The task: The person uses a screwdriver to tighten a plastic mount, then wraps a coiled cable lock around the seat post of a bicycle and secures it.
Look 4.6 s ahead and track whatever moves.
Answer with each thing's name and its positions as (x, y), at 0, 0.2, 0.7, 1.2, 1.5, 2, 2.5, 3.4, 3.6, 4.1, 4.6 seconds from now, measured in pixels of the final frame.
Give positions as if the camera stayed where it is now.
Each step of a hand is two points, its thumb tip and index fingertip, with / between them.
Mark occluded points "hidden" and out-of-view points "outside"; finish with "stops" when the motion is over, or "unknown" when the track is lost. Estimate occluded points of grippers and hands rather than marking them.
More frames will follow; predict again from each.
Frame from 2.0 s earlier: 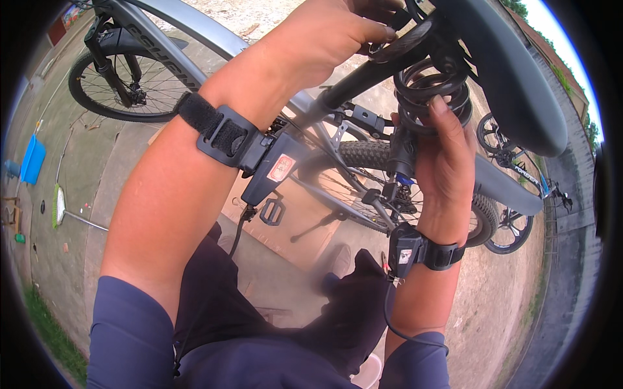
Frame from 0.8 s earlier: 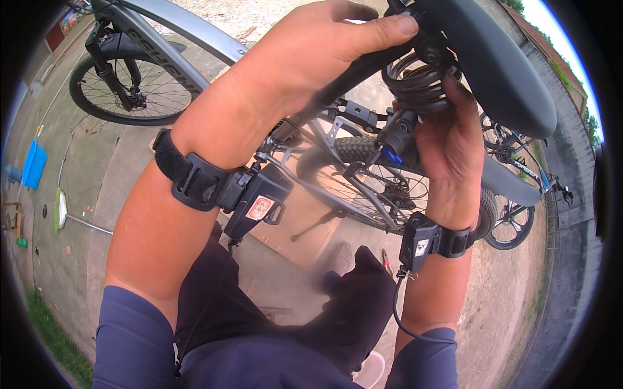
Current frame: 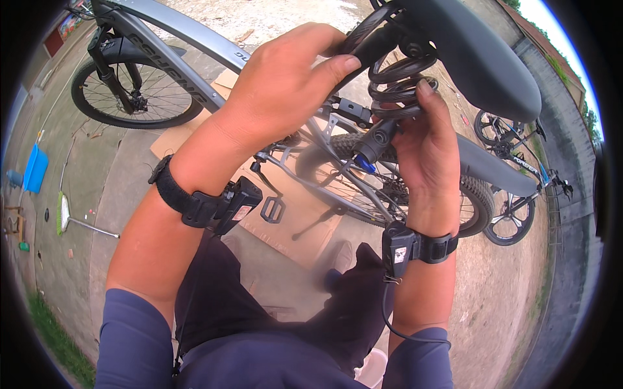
black coiled cable lock with keys: (397, 88) (396, 98) (386, 113) (371, 64) (321, 96) (293, 79) (304, 43) (351, 38) (355, 37) (357, 46) (394, 71)
left hand: (350, 63)/(342, 48) (350, 72)/(333, 41) (336, 99)/(354, 100) (358, 200)/(360, 128) (338, 169)/(339, 121) (236, 90)/(253, 101) (249, 47)/(261, 50) (323, 19)/(329, 29) (333, 13)/(333, 27) (335, 24)/(333, 33) (327, 66)/(323, 67)
right hand: (426, 85)/(402, 78) (407, 102)/(416, 85) (354, 143)/(416, 90) (321, 140)/(356, 75) (314, 129)/(345, 75) (362, 127)/(367, 100) (382, 80)/(395, 72) (367, 49)/(375, 22) (376, 49)/(382, 20) (380, 58)/(377, 31) (405, 94)/(417, 96)

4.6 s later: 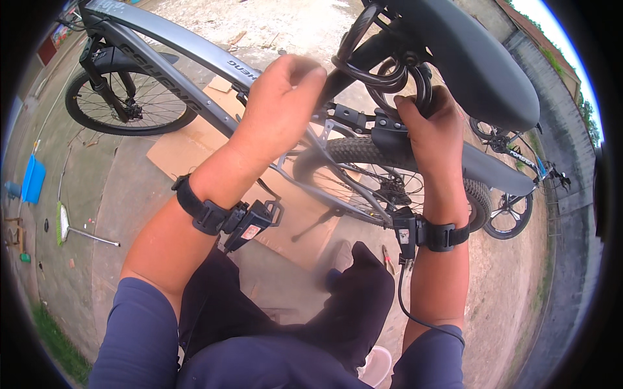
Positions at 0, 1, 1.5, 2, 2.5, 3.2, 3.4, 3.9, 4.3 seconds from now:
black coiled cable lock with keys: (389, 73) (299, 70) (340, 51) (354, 60) (371, 72) (330, 86) (312, 85) (326, 56) (346, 57)
left hand: (321, 71)/(318, 71) (227, 102)/(255, 99) (311, 11)/(319, 24) (370, 15)/(368, 40) (319, 53)/(320, 66) (323, 170)/(315, 152) (231, 104)/(239, 107) (268, 1)/(272, 17) outside/(349, 16)
right hand: (400, 97)/(413, 98) (369, 141)/(365, 119) (372, 56)/(372, 42) (367, 52)/(364, 40) (428, 110)/(425, 88) (382, 135)/(366, 101) (393, 98)/(391, 70) (372, 52)/(366, 42) (366, 57)/(361, 42)

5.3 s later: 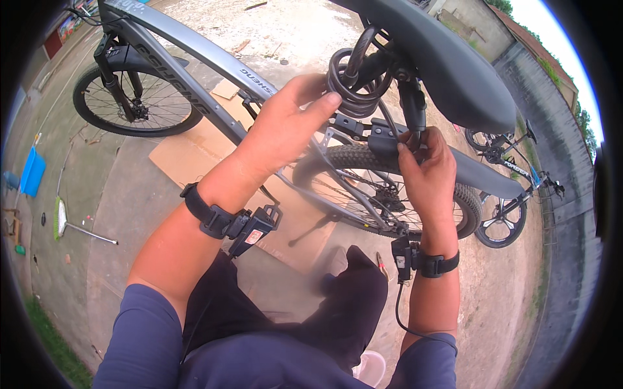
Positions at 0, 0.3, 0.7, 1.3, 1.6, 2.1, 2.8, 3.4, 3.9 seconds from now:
black coiled cable lock with keys: (365, 86) (368, 96) (365, 96) (367, 98) (369, 98) (370, 91) (372, 83) (378, 83) (377, 88)
left hand: (338, 95)/(326, 78) (358, 92)/(340, 62) (354, 76)/(343, 59) (362, 71)/(358, 67) (360, 72)/(358, 68) (362, 70)/(359, 65) (364, 72)/(368, 80) (367, 82)/(368, 93) (367, 95)/(368, 98)
right hand: (404, 148)/(411, 142) (368, 175)/(369, 158) (370, 157)/(366, 154) (350, 160)/(348, 157) (336, 153)/(346, 150) (362, 114)/(356, 132) (347, 134)/(361, 121) (400, 101)/(387, 94) (413, 65)/(387, 55)

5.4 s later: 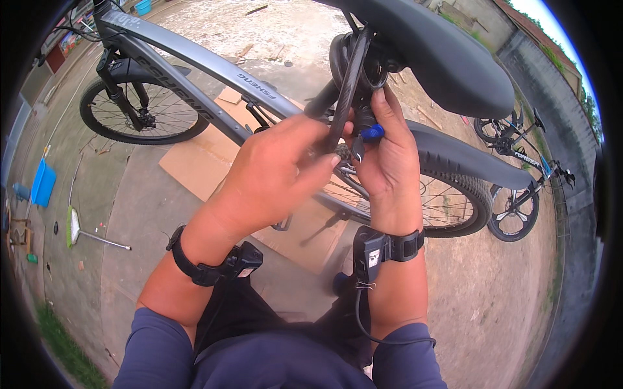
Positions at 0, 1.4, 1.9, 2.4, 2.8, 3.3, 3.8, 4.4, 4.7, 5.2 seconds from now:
black coiled cable lock with keys: (358, 78) (355, 67) (357, 60) (358, 57) (356, 61) (359, 64) (363, 58) stops
left hand: (330, 158)/(326, 142) (330, 59)/(329, 56) (325, 22)/(330, 13) (338, 10)/(346, 9) (343, 32)/(348, 26) (336, 58)/(350, 67) (329, 64)/(333, 53) (332, 61)/(330, 51) (329, 61)/(327, 49) (330, 60)/(327, 47)
right hand: (380, 93)/(371, 76) (379, 85)/(372, 72) (396, 68)/(395, 61) (404, 66)/(398, 54) (396, 73)/(392, 55) (389, 102)/(363, 99) (406, 96)/(391, 84) (383, 81)/(399, 72) (363, 71)/(378, 73) (373, 49)/(360, 77)

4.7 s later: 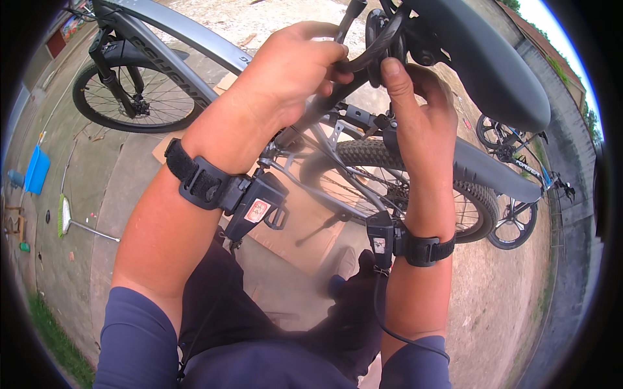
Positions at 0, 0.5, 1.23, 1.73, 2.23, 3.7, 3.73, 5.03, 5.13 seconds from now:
black coiled cable lock with keys: (384, 44) (383, 48) (379, 41) (376, 34) (391, 42) (377, 40) (378, 43) (373, 60) (372, 61)
left hand: (348, 48)/(343, 36) (349, 47)/(343, 33) (343, 48)/(340, 31) (334, 31)/(338, 18) (340, 23)/(345, 17) (321, 11)/(323, 7) (324, 16)/(325, 13) (329, 60)/(324, 60) (327, 62)/(323, 62)
right hand: (390, 62)/(400, 67) (403, 38)/(379, 71) (401, 61)/(406, 37) (388, 41)/(389, 16) (400, 67)/(397, 27) (391, 81)/(405, 36) (392, 81)/(405, 36) (389, 82)/(394, 51) (389, 81)/(394, 51)

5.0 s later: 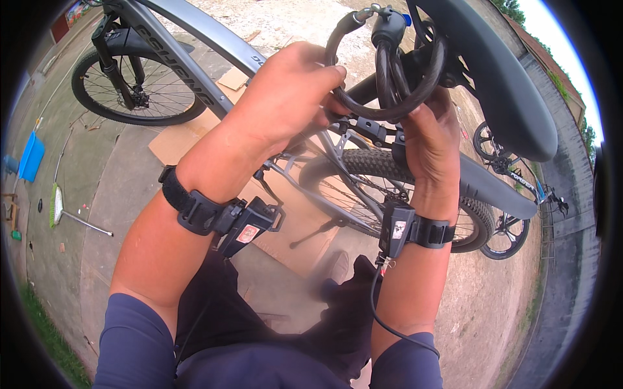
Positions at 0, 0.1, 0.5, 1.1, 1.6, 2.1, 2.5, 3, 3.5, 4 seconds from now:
black coiled cable lock with keys: (391, 73) (390, 74) (404, 69) (402, 76) (383, 80) (393, 85) (402, 78) (399, 87) (405, 95) (389, 102)
left hand: (348, 69)/(341, 67) (346, 70)/(339, 69) (347, 83)/(338, 78) (348, 98)/(342, 92) (301, 85)/(298, 80) (317, 87)/(309, 63) (385, 135)/(359, 94) (333, 160)/(326, 123) (324, 221)/(336, 216) (260, 115)/(276, 105)
right hand: (407, 97)/(411, 64) (407, 96)/(411, 65) (432, 94)/(410, 80) (429, 92)/(408, 85) (422, 87)/(420, 75) (432, 44)/(422, 35) (406, 74)/(389, 72) (432, 65)/(423, 58) (421, 65)/(416, 56) (433, 65)/(428, 52)

